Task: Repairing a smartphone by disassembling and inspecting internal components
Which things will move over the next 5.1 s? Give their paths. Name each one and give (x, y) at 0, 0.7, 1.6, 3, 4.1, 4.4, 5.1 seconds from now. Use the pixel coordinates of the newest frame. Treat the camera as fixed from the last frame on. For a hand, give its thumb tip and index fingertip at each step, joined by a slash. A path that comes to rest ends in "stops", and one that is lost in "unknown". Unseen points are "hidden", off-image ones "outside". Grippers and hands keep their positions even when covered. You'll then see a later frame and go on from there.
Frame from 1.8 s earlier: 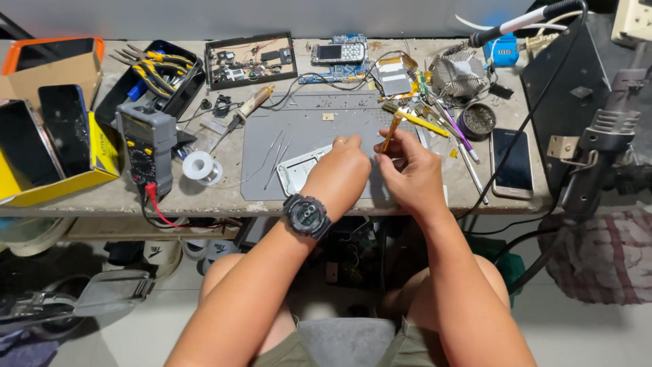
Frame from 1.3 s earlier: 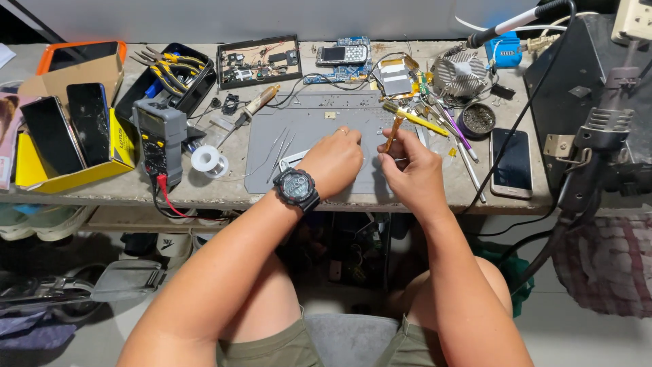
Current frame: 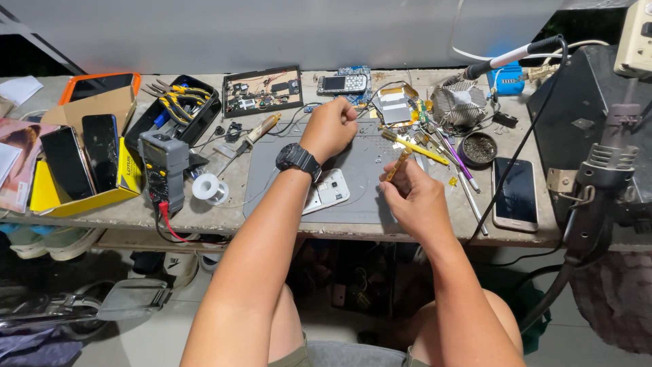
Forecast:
gold precision screwdriver: (397, 167) (399, 168) (392, 164) (380, 165) (353, 166) (358, 166) (366, 167)
left hand: (352, 125)/(353, 118) (347, 124)/(348, 118) (337, 211)/(333, 177) (341, 217)/(348, 186) (364, 225)/(352, 192) (342, 196)/(349, 182) (358, 188)/(353, 185)
right hand: (385, 185)/(385, 170) (386, 185)/(385, 171) (377, 182)/(391, 146) (368, 181)/(389, 137) (357, 169)/(347, 148) (361, 167)/(356, 143) (352, 176)/(356, 170)

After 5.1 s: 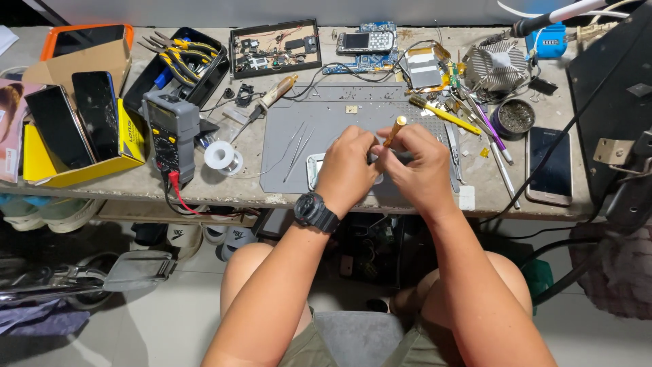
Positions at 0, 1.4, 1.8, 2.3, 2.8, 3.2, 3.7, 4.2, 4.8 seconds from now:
gold precision screwdriver: (392, 135) (397, 129) (406, 127) (417, 118) (419, 118) (422, 125) (398, 130) (392, 131) (385, 131)
left hand: (379, 159)/(374, 155) (373, 156)/(370, 160) (373, 156)/(367, 155) (354, 113)/(351, 109) (373, 92)/(379, 85) (367, 165)/(368, 135) (375, 190)/(374, 146) stops
right hand: (377, 145)/(382, 138) (397, 142)/(400, 119) (407, 141)/(413, 118) (413, 139)/(427, 110) (415, 137)/(427, 111) (418, 135)/(422, 123) (395, 136)/(409, 101) (393, 135)/(401, 101) (382, 135)/(382, 103)

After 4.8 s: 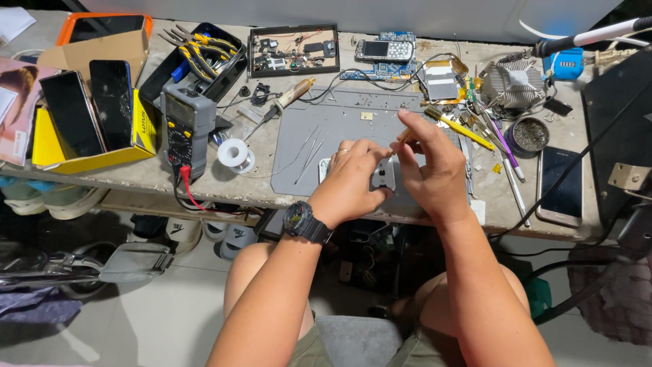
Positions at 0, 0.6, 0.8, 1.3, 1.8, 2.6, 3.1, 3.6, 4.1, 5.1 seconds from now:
gold precision screwdriver: (403, 138) (405, 139) (403, 140) (399, 139) (404, 137) (410, 135) (412, 137) (409, 137) (420, 139) (413, 168)
left hand: (387, 195)/(389, 156) (386, 193)/(389, 157) (388, 194)/(390, 157) (387, 188)/(388, 158) (385, 157)/(384, 160) (386, 159)/(383, 161) (381, 160)/(382, 159) (381, 163)/(383, 156) (376, 152)/(380, 155) (401, 106)/(386, 110)
right hand: (399, 141)/(404, 110) (403, 142)/(411, 110) (400, 141)/(406, 112) (398, 140)/(394, 114) (402, 137)/(408, 109) (405, 137)/(415, 108) (407, 139)/(418, 110) (409, 142)/(418, 110) (420, 138)/(434, 108) (416, 177)/(421, 170)

